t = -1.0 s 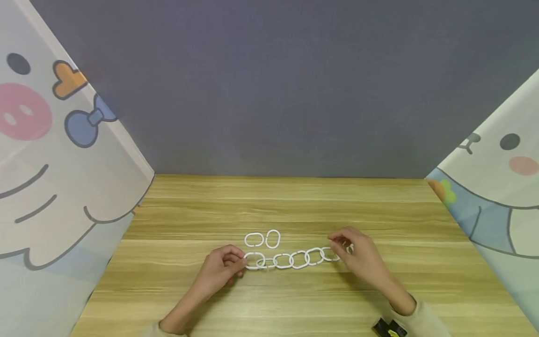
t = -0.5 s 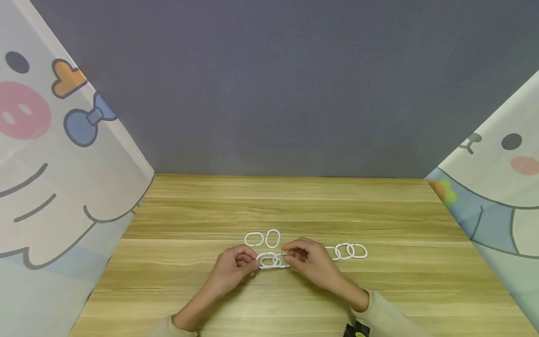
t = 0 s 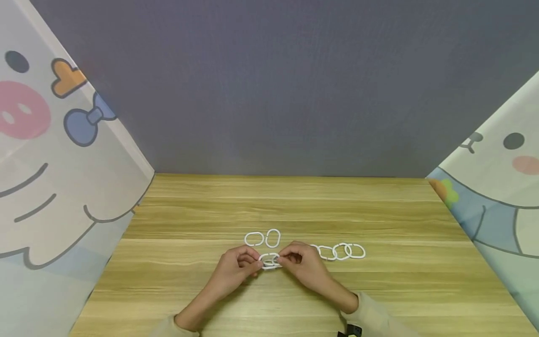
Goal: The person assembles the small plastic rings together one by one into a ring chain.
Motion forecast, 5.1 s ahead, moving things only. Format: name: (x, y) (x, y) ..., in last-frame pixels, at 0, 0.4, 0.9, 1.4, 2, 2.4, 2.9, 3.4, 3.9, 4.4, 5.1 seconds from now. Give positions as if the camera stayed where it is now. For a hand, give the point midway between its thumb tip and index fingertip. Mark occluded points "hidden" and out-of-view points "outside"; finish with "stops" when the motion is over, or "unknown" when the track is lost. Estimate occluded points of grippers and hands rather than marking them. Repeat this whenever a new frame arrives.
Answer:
white oval plastic ring: (253, 239) (253, 239) (255, 238) (254, 243) (266, 239) (270, 247) (270, 253) (263, 249) (259, 248) (259, 249) (258, 254)
left hand: (260, 269) (249, 250) (248, 239) (245, 245) (260, 240) (265, 245) (266, 252) (257, 247) (251, 250) stops

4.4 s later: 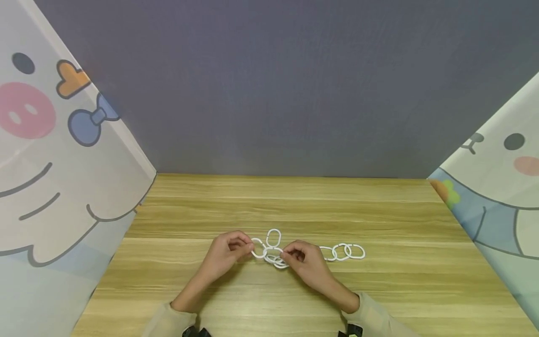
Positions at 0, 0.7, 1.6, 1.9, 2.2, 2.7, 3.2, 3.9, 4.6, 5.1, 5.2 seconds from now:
white oval plastic ring: (259, 248) (258, 253) (270, 253) (271, 254) stops
left hand: (250, 252) (251, 252) (259, 255) (258, 247) (259, 236) (275, 231) (274, 235) (271, 229) (266, 236) (267, 241) (267, 242)

